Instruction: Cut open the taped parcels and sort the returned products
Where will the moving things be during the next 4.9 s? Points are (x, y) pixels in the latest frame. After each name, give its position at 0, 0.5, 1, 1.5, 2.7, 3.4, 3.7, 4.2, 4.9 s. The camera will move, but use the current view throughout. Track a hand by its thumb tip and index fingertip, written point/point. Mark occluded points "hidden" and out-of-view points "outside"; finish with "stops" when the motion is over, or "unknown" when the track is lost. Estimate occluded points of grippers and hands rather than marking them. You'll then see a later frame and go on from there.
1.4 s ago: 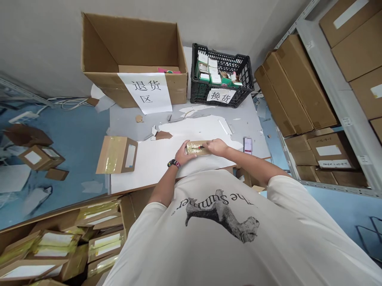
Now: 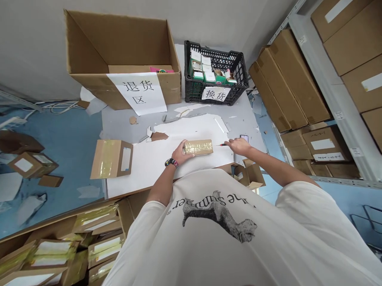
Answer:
red and black utility knife: (227, 144) (229, 141) (216, 141) (218, 146) (216, 151) stops
left hand: (194, 156)/(188, 141) (192, 154)/(186, 139) (202, 153)/(204, 146) (204, 152)/(202, 147) (202, 152)/(201, 148) (202, 149)/(202, 148) stops
right hand: (233, 147)/(228, 146) (232, 144)/(229, 141) (219, 144)/(215, 142) (220, 149)/(218, 148) (219, 152)/(215, 151) (218, 153)/(214, 151) (219, 154)/(215, 152) (219, 156)/(214, 156) (215, 155)/(213, 155)

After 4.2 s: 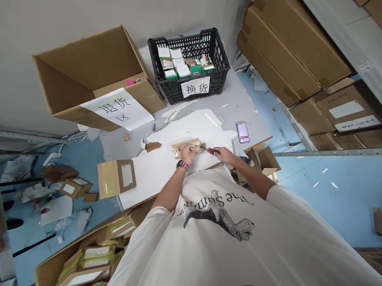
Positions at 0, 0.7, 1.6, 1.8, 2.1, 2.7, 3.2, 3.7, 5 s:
left hand: (197, 149)/(196, 149) (197, 149)/(196, 149) (197, 150)/(197, 150) (196, 151)/(196, 149) (194, 149)/(194, 140) stops
right hand: (214, 153)/(211, 154) (211, 153)/(209, 153) (214, 156)/(212, 156) (219, 153)/(216, 150) (215, 150)/(213, 148) (214, 155)/(210, 148) (210, 153)/(206, 145) (213, 150)/(210, 142) (199, 151)/(192, 149)

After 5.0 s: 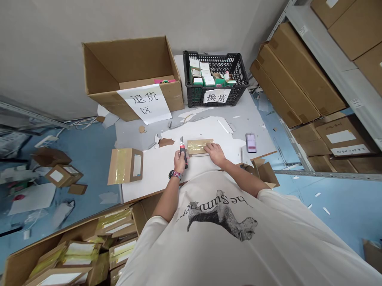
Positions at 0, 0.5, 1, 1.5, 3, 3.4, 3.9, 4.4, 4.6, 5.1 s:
red and black utility knife: hidden (190, 154) (190, 155) (185, 159) (186, 159) (188, 158) (177, 162) (182, 163) (182, 164) (186, 162)
right hand: (210, 152)/(204, 149) (202, 155)/(200, 149) (196, 157)/(197, 148) (196, 157)/(196, 149) (201, 153)/(199, 152) (201, 153)/(199, 153) (202, 150)/(195, 144) (200, 149)/(193, 144) stops

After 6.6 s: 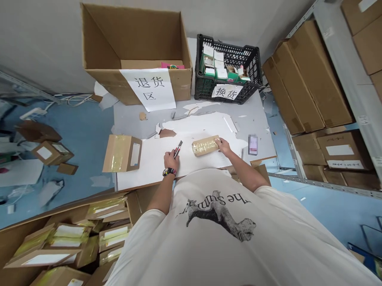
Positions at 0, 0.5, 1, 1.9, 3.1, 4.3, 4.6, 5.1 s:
small taped cardboard parcel: (206, 145) (206, 149) (206, 148) (204, 155) (204, 149) stops
red and black utility knife: (177, 151) (175, 153) (175, 153) (175, 153) (192, 140) (201, 149) (203, 149) (212, 148)
left hand: (177, 156)/(174, 149) (193, 145)/(193, 148) unknown
right hand: (214, 138)/(215, 139) (215, 142)/(214, 143) (218, 143)/(216, 142) (212, 159)/(216, 150) (203, 146)/(203, 140) (203, 151)/(204, 150) (207, 151)/(205, 150) (215, 151)/(214, 150)

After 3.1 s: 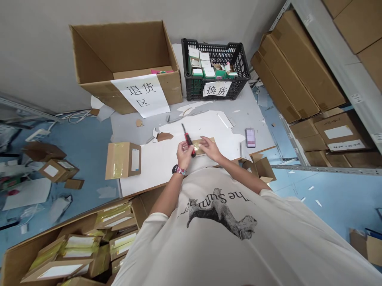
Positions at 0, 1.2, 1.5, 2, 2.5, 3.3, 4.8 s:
small taped cardboard parcel: (202, 147) (201, 148) (201, 148) (202, 148) (202, 147) (203, 147) (192, 145)
red and black utility knife: (188, 140) (198, 147) (200, 147) (209, 145) (225, 143) (232, 146) (215, 143)
left hand: (191, 145)/(188, 143) (197, 156)/(190, 141) (198, 156)/(190, 142) (197, 156)/(191, 142) (197, 156)/(191, 142) (196, 156)/(191, 142) (205, 150)/(202, 144)
right hand: (200, 143)/(200, 138) (201, 149)/(202, 148) (204, 149)/(203, 148) (213, 147)/(211, 147) (226, 145)/(226, 145) (230, 147)/(230, 147) (217, 146)/(215, 147)

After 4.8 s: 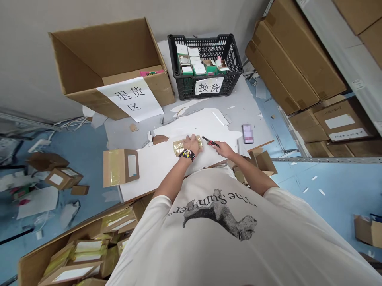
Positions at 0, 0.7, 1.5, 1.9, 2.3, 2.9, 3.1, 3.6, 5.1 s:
left hand: (201, 150)/(199, 144) (199, 151)/(199, 147) (197, 150)/(197, 145) (196, 150)/(194, 142) (192, 148)/(193, 144) (191, 144)/(189, 138) stops
right hand: (213, 146)/(211, 146) (211, 149)/(210, 150) (208, 147)/(208, 149) (212, 147)/(211, 148) (213, 143)/(209, 144) (210, 149)/(206, 144) (208, 148)/(205, 143) (208, 148)/(205, 142) (200, 145)/(195, 141)

